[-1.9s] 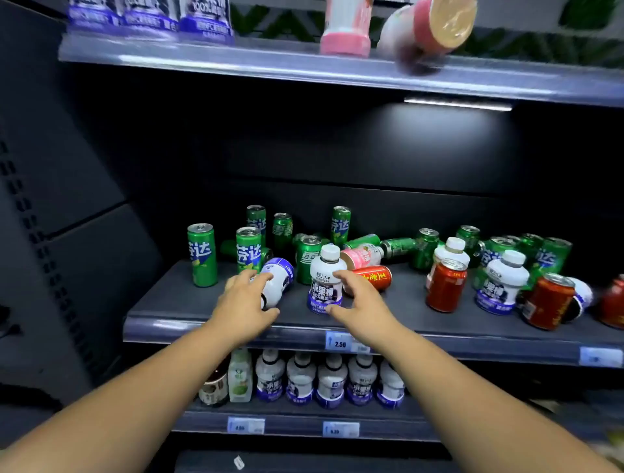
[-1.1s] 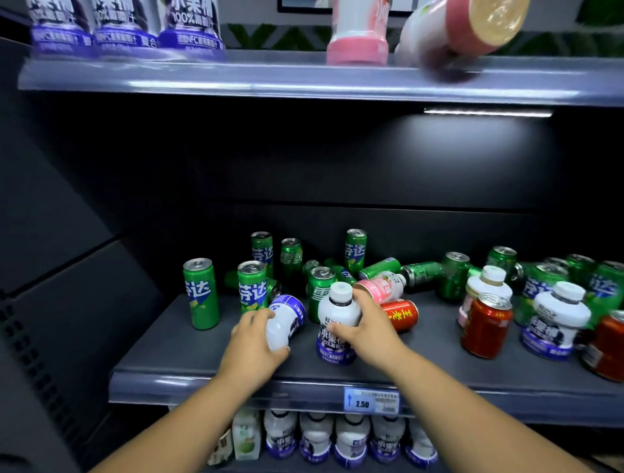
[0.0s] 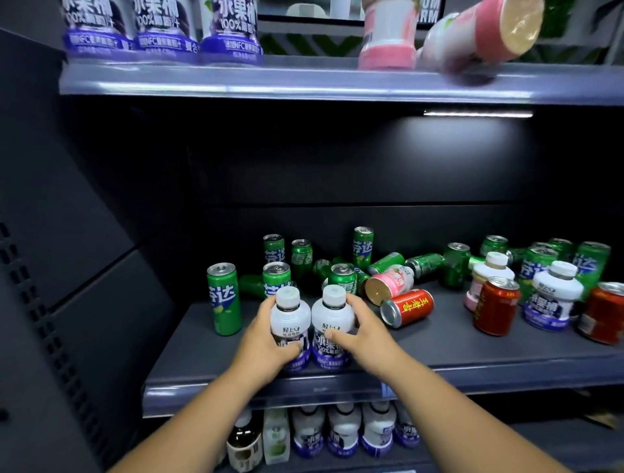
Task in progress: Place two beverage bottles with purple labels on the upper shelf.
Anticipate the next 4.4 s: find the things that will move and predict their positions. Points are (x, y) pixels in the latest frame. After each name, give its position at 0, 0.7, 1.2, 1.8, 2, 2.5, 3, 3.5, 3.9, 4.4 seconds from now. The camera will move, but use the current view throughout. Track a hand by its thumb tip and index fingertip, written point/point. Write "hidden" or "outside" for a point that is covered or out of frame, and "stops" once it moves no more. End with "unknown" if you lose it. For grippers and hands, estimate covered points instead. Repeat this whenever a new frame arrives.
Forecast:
white bottle with purple label: (291, 330) (297, 271) (267, 55) outside outside outside (310, 9) (303, 7) (295, 6) (294, 3)
white bottle with purple label: (332, 328) (353, 261) (381, 50) outside outside outside (370, 11) (361, 10) (356, 9) (353, 8)
left hand: (300, 349)/(287, 297) (312, 297)/(289, 254) (304, 76)/(240, 14) outside outside (341, 5)/outside (329, 20)/outside (327, 32)/outside (314, 31)/outside (315, 30)/outside
right hand: (325, 337)/(331, 295) (344, 284)/(361, 242) (373, 84)/(385, 34) outside outside (378, 3)/outside (359, 22)/(380, 9) (347, 32)/(376, 2) (344, 34)/outside (340, 42)/outside

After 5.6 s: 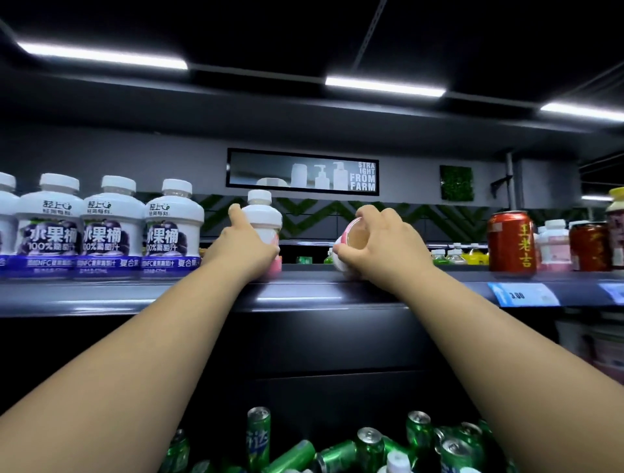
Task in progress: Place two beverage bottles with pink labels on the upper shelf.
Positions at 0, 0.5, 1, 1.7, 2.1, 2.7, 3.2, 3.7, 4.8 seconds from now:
white bottle with pink label: (260, 234) (266, 231) (267, 232) (288, 231) (285, 232) (299, 230) (298, 231) (300, 219) (311, 469)
white bottle with pink label: (351, 246) (344, 253) (351, 242) (369, 235) (354, 235) (351, 232) (349, 232) (355, 223) outside
left hand: (276, 242)/(235, 207) (286, 240)/(242, 204) (289, 247)/(243, 204) (315, 250)/(271, 209) (302, 253)/(264, 208) (316, 251)/(285, 239) (321, 257)/(281, 231) (325, 252)/(285, 208) outside/(260, 377)
right hand: (335, 246)/(356, 218) (346, 261)/(345, 230) (349, 249)/(372, 235) (356, 251)/(387, 223) (336, 248)/(375, 228) (336, 250)/(365, 218) (335, 260)/(366, 216) (335, 253)/(374, 199) outside/(541, 422)

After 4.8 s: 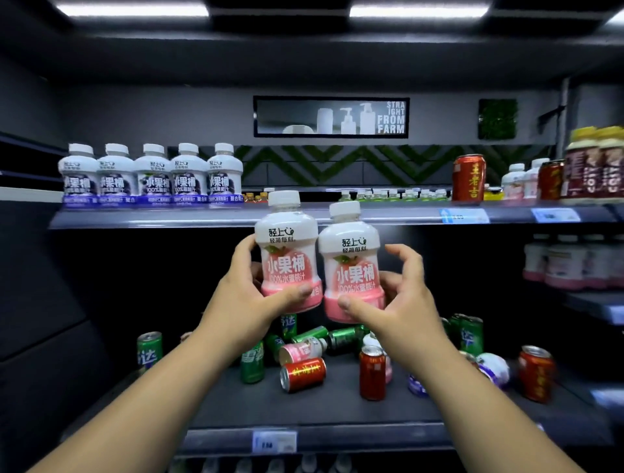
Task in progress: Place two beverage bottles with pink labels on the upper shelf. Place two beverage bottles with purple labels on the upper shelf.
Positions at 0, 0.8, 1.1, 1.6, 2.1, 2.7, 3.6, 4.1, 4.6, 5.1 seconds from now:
white bottle with pink label: (289, 253) outside outside outside outside outside outside stops
white bottle with pink label: (350, 263) outside outside outside outside outside outside outside outside outside
left hand: (315, 295)/(274, 235) outside outside outside outside outside outside outside outside/(612, 307) (568, 399)/(531, 373)
right hand: (340, 307)/(381, 248) outside outside outside outside outside outside outside outside (611, 392)/(576, 358)

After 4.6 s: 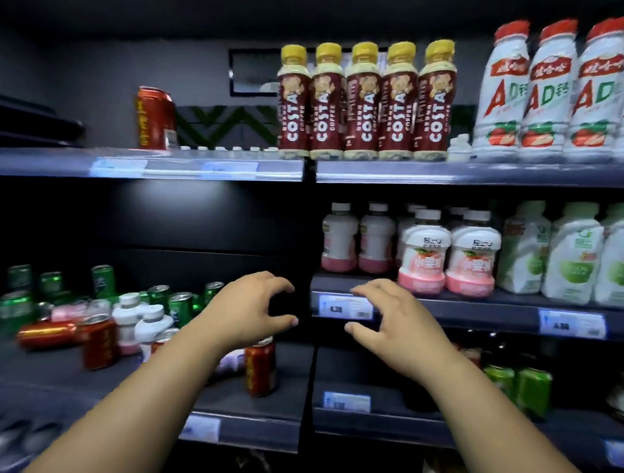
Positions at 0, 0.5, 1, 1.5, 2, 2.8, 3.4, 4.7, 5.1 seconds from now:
white bottle with purple label: (153, 330) (153, 330) (153, 330) (153, 330) (152, 339) (150, 338) (154, 343) (89, 283) outside
white bottle with purple label: (231, 362) (231, 362) (231, 362) (231, 362) (223, 357) (225, 365) (227, 358) (161, 285) (24, 214)
left hand: (298, 320)/(292, 292) (115, 393)/(128, 358) (109, 372)/(119, 345) (120, 348)/(131, 311) (143, 344)/(155, 302) (148, 347)/(150, 302) (140, 361)/(148, 330) (77, 312)/(86, 280) outside
right hand: (346, 324)/(351, 288) (173, 392)/(196, 347) (159, 360)/(176, 328) (172, 349)/(197, 328) (197, 345)/(229, 332) (192, 353)/(253, 339) (189, 385)/(230, 346) (137, 311)/(162, 288) outside/(44, 219)

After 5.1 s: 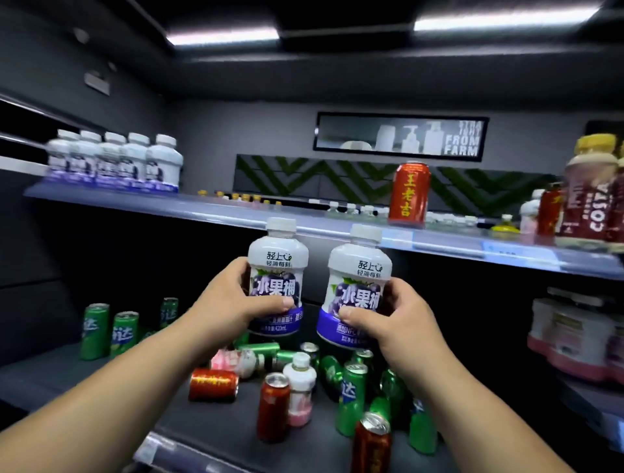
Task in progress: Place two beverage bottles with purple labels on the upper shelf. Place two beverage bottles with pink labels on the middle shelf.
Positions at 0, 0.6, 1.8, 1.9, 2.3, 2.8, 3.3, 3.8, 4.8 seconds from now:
white bottle with purple label: (277, 277) (179, 182) (204, 170) (204, 170) (200, 169) (199, 170) (193, 173) stops
white bottle with purple label: (356, 287) (241, 183) (245, 176) (243, 176) (235, 174) (237, 175) (235, 172) stops
left hand: (290, 310)/(276, 273) (178, 198)/(173, 184) (201, 180)/(180, 142) (200, 180)/(180, 143) (197, 180)/(175, 146) (195, 181)/(175, 145) (188, 184)/(178, 153) (162, 260)/(174, 234) (208, 389)/(220, 360)
right hand: (341, 319)/(358, 291) (205, 200)/(229, 184) (203, 181)/(234, 181) (201, 182)/(232, 181) (191, 187)/(223, 179) (194, 190)/(226, 180) (199, 191)/(216, 152) (177, 286)/(195, 247) (264, 404)/(288, 372)

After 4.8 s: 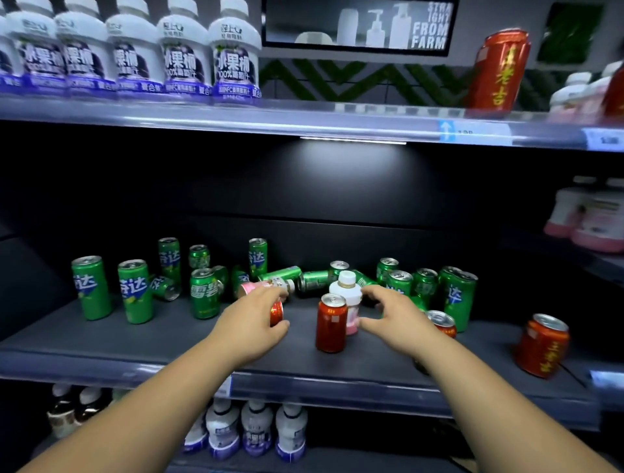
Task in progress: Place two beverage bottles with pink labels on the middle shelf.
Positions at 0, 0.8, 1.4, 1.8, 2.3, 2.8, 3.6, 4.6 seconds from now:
white bottle with pink label: (265, 289) (272, 283) (271, 289) (274, 277) (274, 244) (363, 264) outside (617, 225)
white bottle with pink label: (345, 300) (316, 291) (308, 290) (307, 277) (306, 244) (419, 281) outside outside
left hand: (288, 321)/(287, 293) (273, 280)/(277, 263) (270, 290)/(271, 274) (275, 286)/(270, 261) (284, 254)/(272, 223) (380, 285)/(366, 242) outside outside/(613, 207)
right hand: (353, 324)/(359, 292) (311, 281)/(319, 263) (304, 292)/(306, 258) (300, 278)/(308, 249) (295, 239)/(318, 214) (405, 273)/(427, 240) outside outside

